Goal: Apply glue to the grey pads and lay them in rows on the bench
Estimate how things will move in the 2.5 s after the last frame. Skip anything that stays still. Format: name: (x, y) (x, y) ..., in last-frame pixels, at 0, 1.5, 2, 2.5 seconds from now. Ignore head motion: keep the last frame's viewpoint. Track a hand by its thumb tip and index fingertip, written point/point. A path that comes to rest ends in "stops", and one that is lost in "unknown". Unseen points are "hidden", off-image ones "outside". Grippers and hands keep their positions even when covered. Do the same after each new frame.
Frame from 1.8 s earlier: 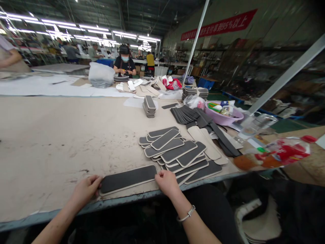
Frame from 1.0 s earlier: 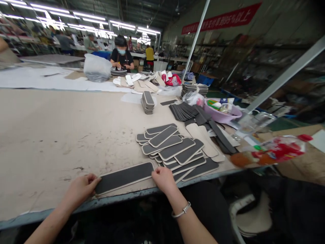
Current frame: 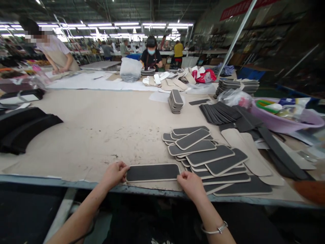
left hand: (129, 167)/(126, 171) (130, 171)/(132, 168) (131, 171)/(132, 170) (128, 170)/(131, 167)

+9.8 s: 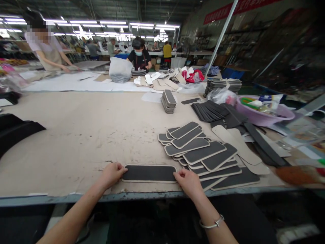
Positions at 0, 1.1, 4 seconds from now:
grey pad with beige backing: (149, 174) (148, 173) (160, 156)
left hand: (126, 169)/(122, 177) (127, 168)/(121, 174) (153, 159)/(151, 160)
right hand: (175, 173)/(177, 180) (176, 174)/(176, 175) (223, 200)/(213, 189)

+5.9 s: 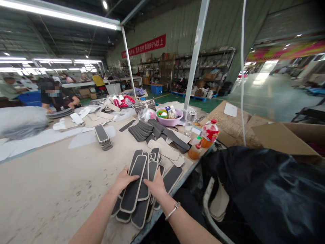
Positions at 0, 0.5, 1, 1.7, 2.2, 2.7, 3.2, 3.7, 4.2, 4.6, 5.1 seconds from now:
grey pad with beige backing: (134, 183) (120, 189) (112, 213) (102, 239) outside outside outside outside hidden hidden hidden
bunch of beige-edged grey pads: (140, 188) (128, 192) (120, 210) (107, 228) (103, 237) (95, 237) (95, 239) outside outside (86, 238) (36, 222)
left hand: (139, 176)/(134, 171) (123, 180)/(124, 175) (111, 203)/(112, 191) (96, 217)/(104, 211) (93, 230)/(100, 224) (88, 229)/(93, 221) (92, 224)/(90, 218) (69, 225)/(77, 218) (68, 236)/(70, 229) (71, 235)/(69, 231) (55, 223)/(43, 215)
right hand: (146, 180)/(153, 164) (130, 177)/(143, 157) (122, 192)/(120, 181) (96, 208)/(100, 203) (106, 207)/(108, 212) (97, 219)/(102, 209) (98, 204)/(101, 216) (79, 239)/(75, 230) outside/(69, 232) outside/(83, 207) outside/(50, 201)

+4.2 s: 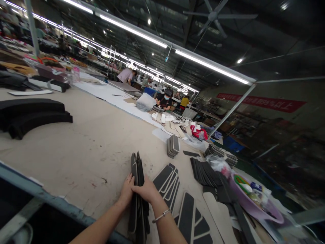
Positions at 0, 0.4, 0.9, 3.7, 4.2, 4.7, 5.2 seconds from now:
bunch of beige-edged grey pads: (138, 198) (141, 193) (151, 161) (164, 140) (166, 141) stops
bunch of beige-edged grey pads: (180, 207) (180, 207) (180, 207) (180, 207) (180, 207) (180, 207) (188, 208)
left hand: (134, 177)/(134, 174) (137, 179)/(134, 175) (152, 170)/(147, 157) (168, 137)/(166, 141) unknown
right hand: (134, 189)/(138, 177) (137, 189)/(147, 172) (150, 177)/(161, 158) unknown

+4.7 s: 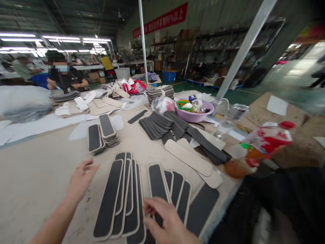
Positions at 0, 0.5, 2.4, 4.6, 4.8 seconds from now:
bunch of beige-edged grey pads: (147, 197) (148, 198) (138, 201) (118, 190) (120, 203)
left hand: (97, 164)/(93, 161) (125, 183)/(114, 190) (112, 208)/(115, 197) (104, 232)/(106, 194) (116, 232)/(113, 202)
right hand: (144, 222)/(139, 203) (180, 204)/(195, 186) (188, 201)/(188, 188) outside/(123, 205) outside/(112, 208)

